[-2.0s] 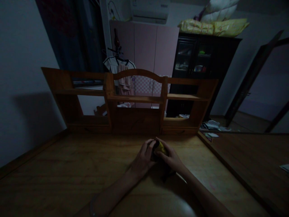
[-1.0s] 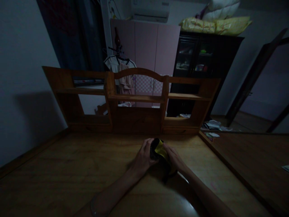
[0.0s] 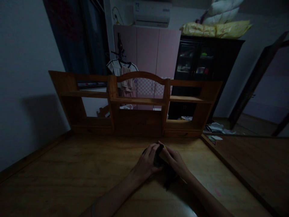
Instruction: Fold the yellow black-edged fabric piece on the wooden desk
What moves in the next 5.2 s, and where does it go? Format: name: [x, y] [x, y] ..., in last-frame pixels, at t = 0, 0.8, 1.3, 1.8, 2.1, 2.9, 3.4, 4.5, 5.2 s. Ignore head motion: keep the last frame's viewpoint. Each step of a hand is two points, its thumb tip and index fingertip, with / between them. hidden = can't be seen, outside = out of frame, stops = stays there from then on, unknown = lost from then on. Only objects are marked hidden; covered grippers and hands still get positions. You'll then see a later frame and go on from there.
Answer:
right hand: [164, 150]/[160, 142] [163, 154]/[160, 146] [163, 155]/[160, 150] [163, 155]/[160, 150] [163, 155]/[161, 149] [163, 155]/[160, 148] [162, 154]/[160, 150] [162, 155]/[159, 151] [164, 155]/[160, 148]

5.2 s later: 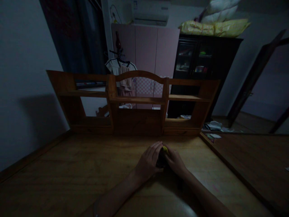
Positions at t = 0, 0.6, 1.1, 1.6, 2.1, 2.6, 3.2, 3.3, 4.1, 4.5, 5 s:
small dark round container: [160, 159] [160, 158] [159, 158] [161, 159] [161, 157] [161, 154] [161, 155] [160, 155] [161, 155] [161, 155] [161, 151]
left hand: [163, 166]/[164, 146] [163, 165]/[163, 146] [161, 164]/[162, 146] [162, 165]/[164, 148] [161, 163]/[164, 146] [158, 162]/[164, 144] [160, 160]/[164, 146] [158, 157]/[163, 145] [156, 157]/[164, 146] [154, 160]/[166, 147] [156, 160]/[167, 150]
right hand: [163, 153]/[159, 147] [162, 152]/[160, 152] [161, 155]/[158, 148] [163, 155]/[159, 154] [164, 153]/[161, 152] [164, 152]/[161, 150] [164, 151]/[162, 149] [163, 150]/[162, 150] [162, 152]/[159, 150] [164, 153]/[162, 152] [165, 152]/[162, 141]

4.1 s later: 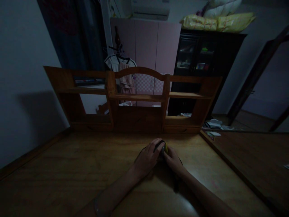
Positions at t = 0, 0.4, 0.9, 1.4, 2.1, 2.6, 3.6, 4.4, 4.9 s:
left hand: [156, 154]/[164, 144] [154, 157]/[166, 144] [156, 157]/[167, 147] [156, 157]/[166, 148] [155, 157]/[166, 147] [155, 158]/[166, 148] [157, 158]/[164, 147] [159, 159]/[166, 147] [157, 162]/[166, 149]
right hand: [161, 150]/[159, 147] [164, 151]/[162, 149] [165, 150]/[162, 139] [164, 149]/[161, 137] [164, 150]/[161, 138] [165, 150]/[161, 137] [164, 151]/[160, 139] stops

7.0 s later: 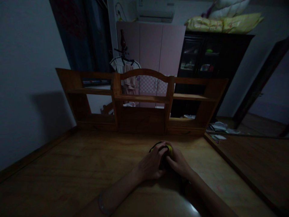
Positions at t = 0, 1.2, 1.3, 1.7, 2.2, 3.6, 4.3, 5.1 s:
right hand: [168, 157]/[163, 143] [168, 155]/[164, 142] [167, 154]/[164, 143] [168, 153]/[164, 144] [167, 150]/[164, 143] [167, 151]/[163, 146] [166, 153]/[163, 146] [170, 152]/[166, 144]

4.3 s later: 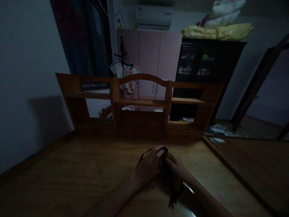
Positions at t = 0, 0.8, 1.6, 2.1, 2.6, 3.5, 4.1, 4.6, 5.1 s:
yellow cloth with black edging: [168, 157] [170, 152] [169, 155] [171, 153] [172, 167] [164, 158] [164, 149] [167, 150] [162, 149]
small dark round container: [162, 160] [164, 158] [163, 159] [163, 158] [162, 159] [155, 153] [156, 156] stops
left hand: [163, 169]/[165, 150] [162, 167]/[167, 149] [164, 165]/[167, 149] [166, 167]/[165, 147] [163, 165]/[164, 147] [161, 161]/[153, 141] [156, 157]/[156, 143] [155, 154]/[157, 143] [155, 154]/[155, 142]
right hand: [164, 158]/[161, 150] [169, 156]/[164, 148] [166, 156]/[163, 154] [168, 154]/[165, 149] [165, 156]/[162, 156] [164, 162]/[158, 150] [161, 165]/[155, 163] [156, 168]/[153, 157] [163, 167]/[156, 154]

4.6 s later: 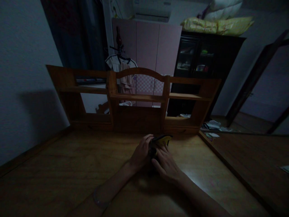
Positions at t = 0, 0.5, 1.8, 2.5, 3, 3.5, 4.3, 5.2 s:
right hand: [153, 161]/[150, 150] [160, 160]/[153, 147] [151, 167]/[150, 153] [155, 157]/[154, 147] [151, 161]/[149, 146] [155, 160]/[154, 145] [149, 162]/[152, 153] [150, 160]/[151, 149]

